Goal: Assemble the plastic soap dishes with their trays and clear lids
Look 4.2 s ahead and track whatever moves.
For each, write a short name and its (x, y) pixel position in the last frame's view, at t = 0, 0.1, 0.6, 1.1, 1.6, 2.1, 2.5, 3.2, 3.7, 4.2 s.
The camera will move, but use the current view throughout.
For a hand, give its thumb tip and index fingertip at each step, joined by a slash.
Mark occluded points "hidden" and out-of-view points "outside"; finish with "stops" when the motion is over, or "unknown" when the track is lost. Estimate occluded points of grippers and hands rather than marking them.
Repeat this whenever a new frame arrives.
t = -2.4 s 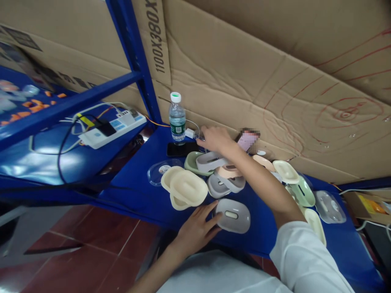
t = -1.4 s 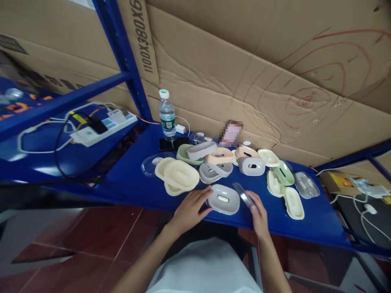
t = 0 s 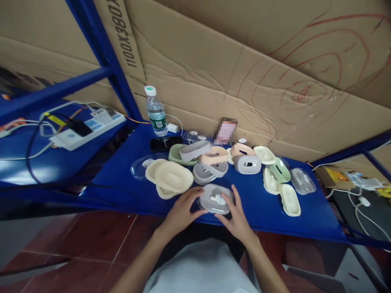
grey soap dish: (216, 199) (216, 198) (216, 200) (313, 216) (310, 211) stops
clear plastic lid: (217, 198) (217, 196) (217, 198) (314, 214) (311, 210) stops
cream tray: (174, 177) (174, 177) (174, 177) (174, 177) (174, 177) (174, 177) (173, 175) (218, 197) (215, 192) (214, 192)
left hand: (205, 209)/(204, 191) (205, 209)/(205, 192) (200, 204)/(205, 192) (203, 203)/(207, 197) (176, 199)/(182, 196) (142, 186)/(147, 170) (148, 177)/(144, 163) (179, 204)/(188, 195) (206, 211)/(216, 205) (200, 208)/(207, 202)
right hand: (218, 213)/(221, 193) (217, 214)/(220, 193) (217, 214)/(221, 194) (303, 221)/(326, 223) (301, 214)/(324, 211) (252, 203)/(253, 192) (181, 201)/(177, 188) (227, 218)/(221, 209) (228, 185)/(225, 175) (222, 177)/(220, 162)

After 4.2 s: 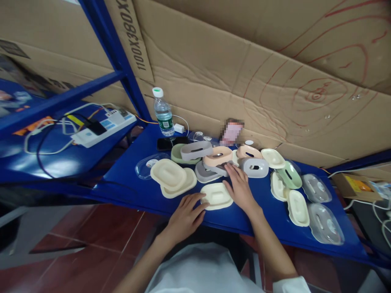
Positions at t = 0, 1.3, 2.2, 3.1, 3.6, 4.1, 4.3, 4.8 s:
cream tray: (217, 195) (205, 202) hidden hidden hidden hidden hidden hidden
grey soap dish: (218, 168) (222, 199) (221, 195) (221, 197) (222, 196) (222, 196) (223, 196) (226, 196)
clear plastic lid: (148, 166) (148, 166) (148, 166) (151, 165) (144, 164) (185, 184) (206, 194) (226, 194)
left hand: (201, 210)/(209, 205) (204, 211)/(208, 192) (210, 210)/(211, 192) (154, 178)/(148, 161) (147, 171)/(138, 163) unknown
right hand: (226, 180)/(224, 165) (236, 217)/(231, 212) (231, 212)/(226, 203) (232, 213)/(226, 204) (232, 211)/(226, 203) (232, 211)/(227, 200) (236, 213)/(237, 196) (232, 210)/(235, 192)

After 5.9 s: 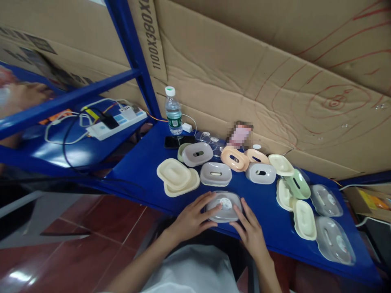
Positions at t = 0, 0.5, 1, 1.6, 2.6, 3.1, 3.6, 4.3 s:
grey soap dish: (224, 208) (224, 207) (224, 205) (222, 200) (370, 245) (363, 243) (358, 241) (358, 241)
clear plastic lid: (224, 205) (224, 204) (225, 203) (223, 199) (373, 244) (366, 241) (359, 240) (359, 240)
grey soap dish: (216, 174) (216, 174) (216, 174) (216, 174) (216, 174) (216, 174) (216, 174) (226, 194)
left hand: (214, 224)/(222, 207) (214, 219)/(222, 207) (216, 219)/(221, 204) (214, 213)/(220, 199) (220, 213)/(227, 206) (219, 212)/(225, 208) (181, 193)/(187, 191) (208, 208)/(213, 202)
right hand: (234, 221)/(234, 206) (235, 221)/(234, 207) (235, 222)/(237, 204) (234, 218)/(236, 200) (350, 251)/outside unknown

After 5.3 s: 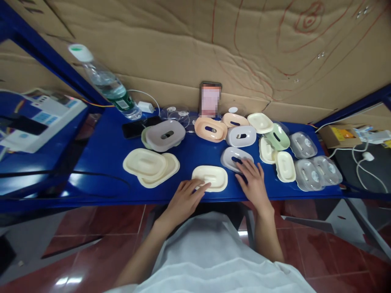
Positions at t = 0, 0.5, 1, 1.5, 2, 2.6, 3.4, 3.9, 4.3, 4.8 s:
grey soap dish: (237, 160) (209, 175) (211, 178) (210, 179) (209, 178) (211, 182) (212, 177) (216, 183) (215, 184) (215, 181)
cream tray: (210, 178) (208, 188) hidden hidden hidden hidden hidden hidden hidden hidden
clear plastic lid: hidden hidden hidden hidden (218, 153) (212, 179) (213, 175) (216, 179) stops
left hand: (199, 194)/(209, 185) (199, 192)/(206, 180) (200, 193)/(206, 186) (200, 193)/(206, 187) (200, 193)/(202, 180) (200, 195)/(198, 177) (200, 189)/(199, 173) (205, 194)/(204, 178) (205, 196)/(203, 178) (203, 194)/(199, 173)
right hand: (237, 176)/(234, 164) (219, 192)/(209, 184) (207, 158)/(199, 147) (181, 123)/(172, 111) (226, 169)/(221, 152) (221, 195)/(214, 182) (217, 194)/(215, 175) (220, 202)/(223, 178) (220, 202)/(229, 174) (220, 200)/(226, 174)

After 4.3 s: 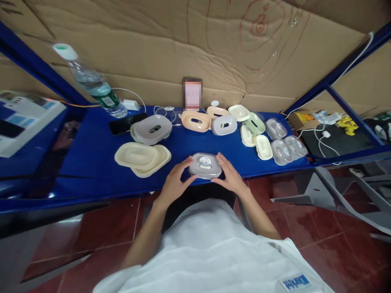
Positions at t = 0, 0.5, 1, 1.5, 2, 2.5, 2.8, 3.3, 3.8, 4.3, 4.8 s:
grey soap dish: (205, 166) (205, 164) (292, 134) stops
clear plastic lid: (205, 164) (205, 161) (293, 132) stops
grey soap dish: (224, 125) (224, 125) (224, 125) (224, 125) (225, 125) (215, 146) (216, 146) (220, 152) (200, 157) (202, 161) (195, 156)
cream tray: (136, 155) (136, 155) (136, 155) (136, 155) (136, 155) (137, 155) (149, 157) (205, 154) (195, 173) hidden hidden
peach soap dish: (196, 120) (196, 120) (196, 120) (196, 120) (196, 120) (196, 120) (196, 120) (196, 120) (196, 120) (196, 120) (187, 129)
left hand: (197, 175)/(194, 160) (195, 174)/(189, 156) (192, 173)/(194, 165) (192, 171)/(194, 166) (160, 175)/(162, 165) (151, 171)/(145, 160) (162, 167)/(163, 162) (211, 172)/(213, 171) (197, 174)/(194, 157) (195, 177)/(197, 161) (189, 171)/(191, 157)
right hand: (211, 180)/(217, 154) (211, 178)/(214, 155) (288, 140)/(307, 134) (289, 142)/(310, 133) (224, 136)/(221, 130) (217, 158)/(212, 152) (216, 157)/(214, 150) (221, 165)/(217, 158) (209, 167)/(198, 166) (209, 174)/(199, 172) (190, 146)/(185, 139)

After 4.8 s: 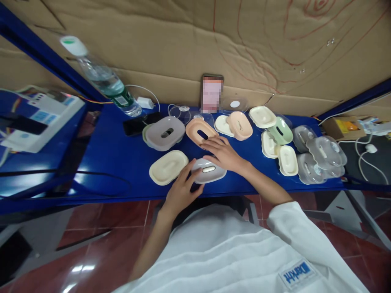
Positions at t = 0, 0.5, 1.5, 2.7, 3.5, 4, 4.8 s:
grey soap dish: (208, 169) (208, 170) (204, 174) (208, 179) (273, 160) (288, 144) (309, 123)
clear plastic lid: (203, 119) (203, 119) (201, 124) (209, 177) (272, 154) (287, 141) (310, 122)
peach soap dish: (202, 133) (218, 143) (227, 148) stops
left hand: (201, 183)/(204, 170) (201, 185)/(203, 176) (201, 186)/(201, 180) (203, 192)/(200, 169) (204, 191)/(202, 172) (201, 185)/(203, 177) (193, 179)/(196, 171)
right hand: (204, 156)/(199, 147) (217, 149)/(211, 138) (199, 139)/(195, 115) (213, 193)/(204, 176) (265, 168)/(273, 148) unknown

